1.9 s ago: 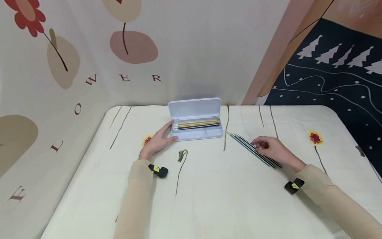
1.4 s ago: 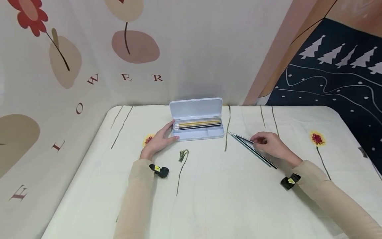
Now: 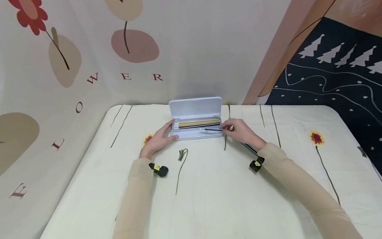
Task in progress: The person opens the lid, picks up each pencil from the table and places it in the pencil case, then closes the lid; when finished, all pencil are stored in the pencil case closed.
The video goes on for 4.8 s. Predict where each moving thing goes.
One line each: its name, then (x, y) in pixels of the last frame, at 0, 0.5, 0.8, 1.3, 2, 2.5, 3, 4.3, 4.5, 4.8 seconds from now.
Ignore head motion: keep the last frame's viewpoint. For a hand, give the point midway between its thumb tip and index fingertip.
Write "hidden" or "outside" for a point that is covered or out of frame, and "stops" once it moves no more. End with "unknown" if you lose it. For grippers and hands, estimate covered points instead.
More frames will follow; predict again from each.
dark pencil with white eraser: (223, 131) (205, 124) (199, 124) (197, 123) stops
right hand: (217, 130) (206, 124) (199, 123) (192, 124) (207, 123) (223, 128) (234, 136) (242, 143) (240, 142) (239, 141)

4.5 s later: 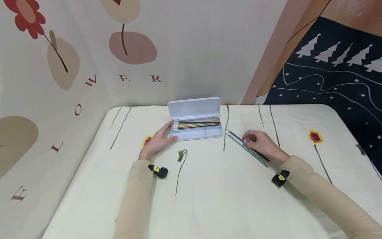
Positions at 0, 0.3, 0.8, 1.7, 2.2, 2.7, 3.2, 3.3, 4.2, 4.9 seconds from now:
dark pencil with white eraser: (247, 145) (246, 143) (244, 139) (230, 133) (217, 130) (206, 124) (197, 122) stops
right hand: (239, 142) (238, 141) (236, 137) (224, 133) (212, 129) (202, 124) (192, 122) (191, 123) (190, 122) (202, 121)

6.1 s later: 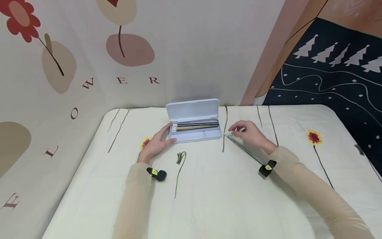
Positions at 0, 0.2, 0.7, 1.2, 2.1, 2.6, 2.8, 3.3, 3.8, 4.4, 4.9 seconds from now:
green pencil: (245, 151) (245, 151) (245, 151) (245, 152) (244, 142) (245, 140) (242, 139) (228, 136) (215, 130) (203, 126) (196, 126)
right hand: (227, 131) (230, 133) (235, 141) (234, 147) (237, 141) (237, 139) (233, 139) (222, 136) (211, 131) (200, 127) (191, 126)

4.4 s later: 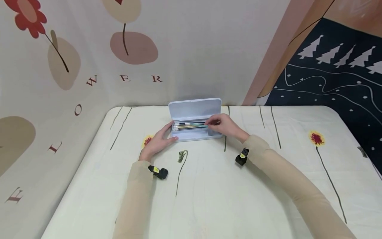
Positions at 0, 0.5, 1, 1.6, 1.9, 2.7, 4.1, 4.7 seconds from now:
light blue pencil case: (196, 121) (196, 121) (196, 121) (196, 120) (196, 121) (197, 121) (197, 129) (197, 129)
green pencil: (205, 125) (198, 125) (196, 125) (196, 127) (196, 127) (196, 127) hidden hidden
right hand: (202, 126) (193, 125) (189, 124) (198, 118) (203, 109) (211, 105) (215, 121) (212, 129)

